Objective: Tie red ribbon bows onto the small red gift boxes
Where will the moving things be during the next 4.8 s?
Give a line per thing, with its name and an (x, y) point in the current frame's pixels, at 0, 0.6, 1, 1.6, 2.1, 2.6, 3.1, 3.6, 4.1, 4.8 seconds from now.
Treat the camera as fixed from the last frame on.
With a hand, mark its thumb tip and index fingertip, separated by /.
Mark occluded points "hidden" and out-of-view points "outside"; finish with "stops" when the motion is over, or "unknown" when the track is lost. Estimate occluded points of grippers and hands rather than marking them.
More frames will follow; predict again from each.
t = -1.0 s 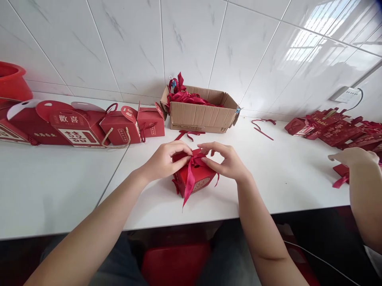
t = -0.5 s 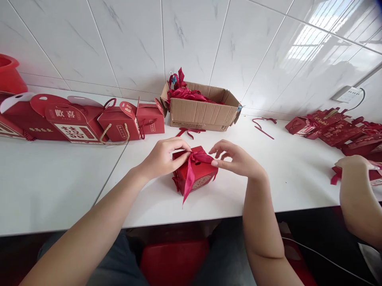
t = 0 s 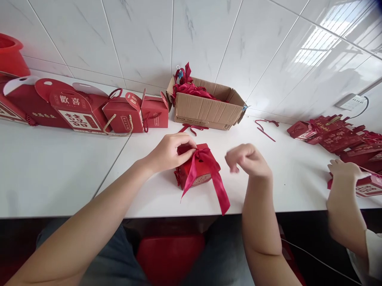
left hand: (195, 149)/(196, 152) (190, 150)/(191, 153) (194, 149)/(197, 145) (191, 146)/(191, 148) (195, 150)/(196, 148) (198, 152)/(197, 155) (198, 154)/(198, 155) (193, 148)/(192, 150) (191, 147)/(187, 151) (190, 146)/(189, 147)
right hand: (230, 163)/(229, 173) (212, 152)/(198, 156) (208, 155)/(197, 151) (212, 154)/(199, 153) (209, 147)/(204, 142) (217, 172)/(226, 178) (225, 170)/(227, 173) (214, 154)/(202, 153) (215, 157)/(197, 161) (212, 156)/(207, 147)

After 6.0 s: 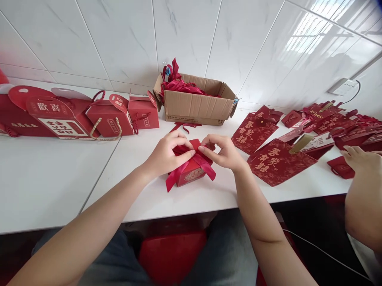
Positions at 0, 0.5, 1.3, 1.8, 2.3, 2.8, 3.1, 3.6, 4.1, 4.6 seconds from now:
red satin ribbon bow: (196, 154) (195, 158) (196, 161) (192, 157) (189, 158) (185, 156) (184, 156) (189, 153) stops
left hand: (195, 151)/(193, 153) (195, 157)/(193, 158) (194, 158)/(193, 160) (186, 142)/(181, 149) (184, 149)/(180, 154) (182, 145)/(180, 150) (181, 143)/(179, 149) (187, 142)/(186, 147) (187, 142)/(184, 147) (183, 139)/(179, 146)
right hand: (200, 149)/(204, 153) (200, 148)/(215, 158) (200, 158)/(214, 161) (202, 156)/(196, 152) (204, 159)/(190, 159) (204, 160)/(185, 158) (202, 160)/(185, 160) (201, 156)/(192, 155) (202, 158)/(186, 156) (207, 150)/(203, 143)

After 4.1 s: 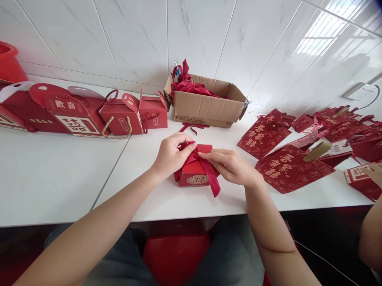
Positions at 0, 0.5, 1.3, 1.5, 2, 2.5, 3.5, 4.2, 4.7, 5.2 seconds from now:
small red gift box with round gold emblem: (195, 168) (196, 167) (228, 168) (276, 200) (268, 138) (266, 134) stops
red satin ribbon bow: (196, 155) (198, 154) (231, 159) (290, 187) (273, 129) (270, 126) stops
small red gift box with cord handles: (153, 113) (153, 113) (153, 113) (153, 113) (153, 113) (153, 113) (176, 144) (178, 154) stops
red satin ribbon: hidden hidden hidden hidden hidden hidden hidden (179, 68) (200, 101) (221, 133)
left hand: (197, 143)/(194, 148) (193, 140)/(189, 147) (178, 123)/(178, 130) (182, 126)/(180, 131) (186, 132)/(182, 133) (166, 127)/(154, 113) (170, 148)/(173, 120) (169, 151)/(174, 129) (167, 152)/(174, 131) (171, 150)/(176, 132)
right hand: (211, 161)/(196, 157) (217, 152)/(213, 145) (235, 186)/(250, 145) (281, 207)/(315, 186) (258, 142)/(287, 134) (213, 151)/(217, 134) (201, 133)/(204, 123) (183, 73)/(177, 71) unknown

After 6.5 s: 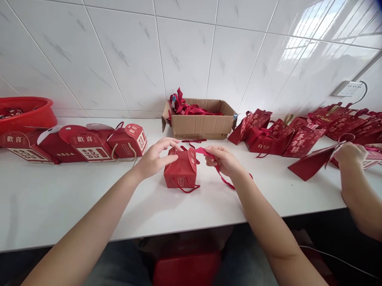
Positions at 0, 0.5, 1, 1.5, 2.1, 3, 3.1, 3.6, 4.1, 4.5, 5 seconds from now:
small red gift box with cord handles: (181, 168) (185, 170) (186, 173) (187, 175) (195, 179) (193, 181) (193, 181) (193, 181) (193, 183) (191, 184) (192, 188)
red satin ribbon: (222, 175) (223, 174) (220, 173) (211, 170) (208, 172) (203, 174) (203, 174) (203, 168) (200, 169) (196, 167) (184, 160)
left hand: (178, 154)/(181, 152) (191, 159)/(193, 155) (191, 161)/(194, 158) (192, 162)/(191, 165) (191, 163)/(193, 164) (185, 162)/(189, 163) (187, 163)/(189, 164) (182, 158)/(186, 151) (184, 155)/(186, 152) (182, 151)/(181, 155) (146, 132)/(147, 137)
right hand: (205, 148)/(212, 158) (203, 150)/(209, 160) (202, 153)/(207, 163) (199, 155)/(200, 156) (202, 153)/(200, 168) (198, 155)/(188, 161) (197, 155)/(188, 165) (197, 154)/(190, 161) (195, 156)/(188, 162) (198, 158)/(193, 158) (202, 179)/(195, 166)

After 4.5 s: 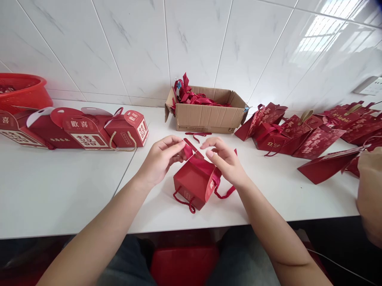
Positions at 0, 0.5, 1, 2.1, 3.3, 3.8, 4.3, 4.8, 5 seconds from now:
small red gift box with cord handles: (196, 182) (196, 185) (194, 175) (196, 162) stops
red satin ribbon: (202, 164) (187, 153) (182, 154) (187, 181) (184, 171) (184, 170) (178, 152) (189, 143) (190, 141)
left hand: (187, 144)/(186, 148) (146, 120)/(148, 125) (162, 132)/(155, 127) (196, 169)/(195, 135) (178, 173)/(174, 170) (179, 177)/(176, 173) (171, 163)/(168, 165) (138, 128)/(137, 125) (120, 113)/(127, 111)
right hand: (206, 153)/(199, 152) (208, 177)/(200, 162) (200, 173)/(202, 165) (208, 142)/(203, 150) (218, 140)/(218, 141) (220, 146)/(226, 145) (224, 143)/(225, 139) (237, 130)/(241, 128) (248, 122)/(246, 118)

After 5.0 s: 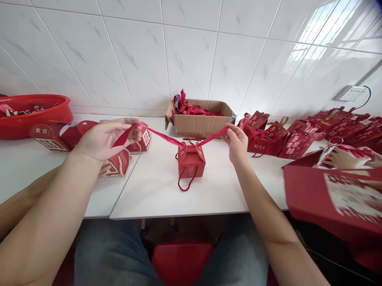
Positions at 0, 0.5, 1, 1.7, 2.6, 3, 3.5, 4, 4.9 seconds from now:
red satin ribbon: (182, 144) (176, 133) (178, 115) (183, 112) (192, 106) (198, 105) (193, 105) (191, 103) (194, 120)
left hand: (133, 125)/(137, 123) (165, 92)/(163, 100) (184, 74)/(182, 79) (189, 70)/(185, 75) (204, 69)/(199, 76) (211, 72)/(206, 77) (203, 78)/(196, 77) (201, 81)/(197, 82) (204, 97)/(200, 102)
right hand: (228, 129)/(227, 125) (219, 97)/(217, 90) (197, 73)/(200, 81) (197, 72)/(199, 78) (200, 75)/(200, 80) (206, 71)/(204, 76) (185, 102)/(189, 107) (194, 85)/(190, 97) (197, 109)/(188, 113)

